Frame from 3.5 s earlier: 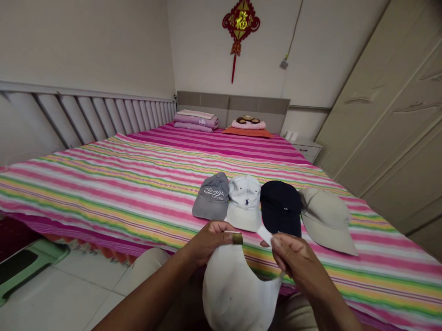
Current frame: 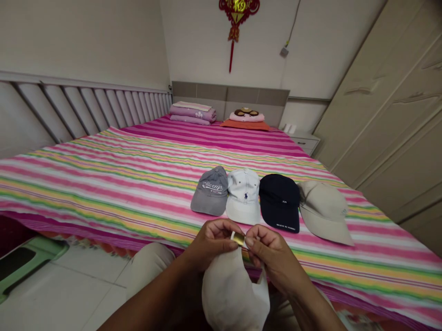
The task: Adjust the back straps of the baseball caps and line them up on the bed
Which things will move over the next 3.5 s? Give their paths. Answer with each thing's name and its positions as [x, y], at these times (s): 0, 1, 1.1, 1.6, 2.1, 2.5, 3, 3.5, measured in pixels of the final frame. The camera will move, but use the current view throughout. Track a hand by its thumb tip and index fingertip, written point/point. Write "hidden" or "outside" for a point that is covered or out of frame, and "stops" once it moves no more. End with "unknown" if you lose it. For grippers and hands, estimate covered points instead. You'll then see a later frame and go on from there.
white CK baseball cap: [234, 290] [234, 288] [234, 289] [234, 292] [234, 293] [234, 294] [231, 261] [220, 252]
left hand: [239, 247]/[240, 233] [232, 242]/[233, 230] [233, 243]/[234, 231] [235, 249]/[236, 235] [235, 236]/[236, 242] [236, 240]/[231, 242] [208, 204]/[211, 207] [193, 231]/[199, 224]
right hand: [245, 237]/[248, 244] [245, 239]/[250, 248] [244, 238]/[249, 249] [240, 238]/[246, 249] [240, 239]/[246, 249] [242, 237]/[246, 250] [261, 229]/[250, 220] [248, 212]/[236, 211]

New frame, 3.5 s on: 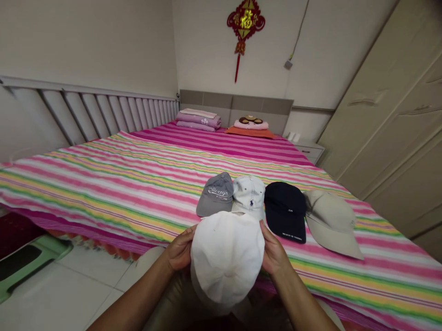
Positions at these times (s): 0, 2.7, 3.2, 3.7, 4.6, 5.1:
white CK baseball cap: [227, 258] [184, 183] [185, 182] [184, 189] stops
left hand: [202, 235]/[207, 229] [176, 174]/[172, 172] [180, 194]/[168, 190] [180, 201]/[178, 201] [178, 219]/[179, 219] [180, 213]/[181, 213]

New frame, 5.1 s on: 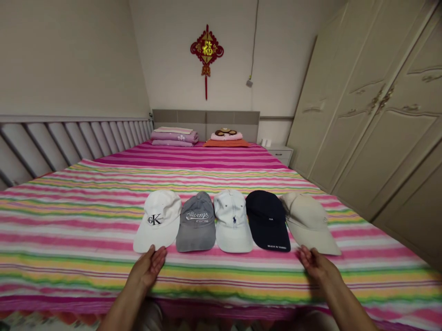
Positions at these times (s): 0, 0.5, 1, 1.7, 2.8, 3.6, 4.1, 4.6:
left hand: [157, 248]/[158, 249] [166, 248]/[169, 255] [188, 246]/[188, 251] [183, 250]/[186, 253] [160, 247]/[162, 248] [159, 250]/[161, 252] stops
right hand: [310, 250]/[312, 248] [290, 254]/[292, 253] [269, 253]/[270, 252] [242, 249]/[244, 249] [206, 243]/[203, 245] [208, 245]/[204, 247] [280, 257]/[281, 257] [277, 247]/[282, 249]

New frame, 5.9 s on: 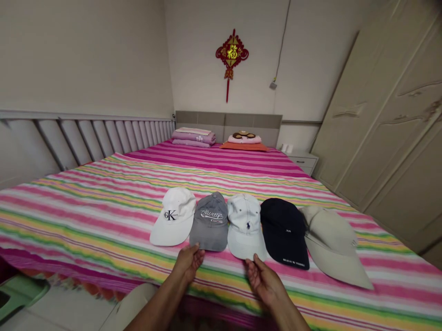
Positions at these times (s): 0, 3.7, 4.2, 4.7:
white CK baseball cap: [174, 216] [174, 214] [192, 211] [244, 277]
left hand: [200, 244]/[197, 245] [171, 234]/[168, 230] [187, 250]/[186, 232] unknown

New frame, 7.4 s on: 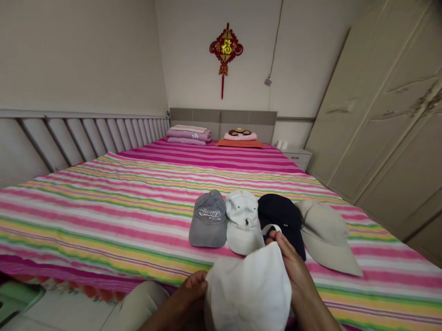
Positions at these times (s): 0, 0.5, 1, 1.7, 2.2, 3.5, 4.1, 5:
white CK baseball cap: [249, 290] [194, 246] [162, 221] stops
gray baseball cap with white lettering: [209, 219] [209, 219] [209, 219] [222, 275] [251, 302] outside [241, 325] [241, 317]
right hand: [275, 231]/[272, 233] [247, 261]/[240, 268] [223, 240]/[221, 245] unknown

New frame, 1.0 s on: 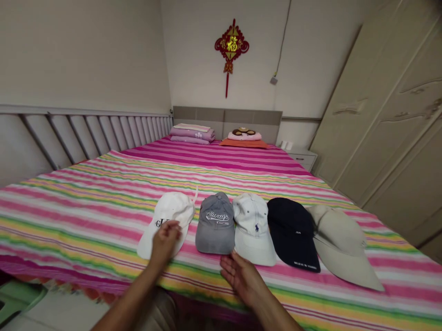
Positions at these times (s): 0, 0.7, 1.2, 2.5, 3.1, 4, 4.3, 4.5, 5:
gray baseball cap with white lettering: [215, 223] [237, 290] [274, 327] outside outside outside outside outside outside
left hand: [177, 225]/[175, 222] [217, 250]/[224, 245] [254, 299]/[265, 288] [273, 304]/[269, 303] [261, 289]/[259, 293] [261, 280]/[258, 284] [262, 283]/[257, 287] [261, 288]/[257, 291] [237, 264]/[234, 267]

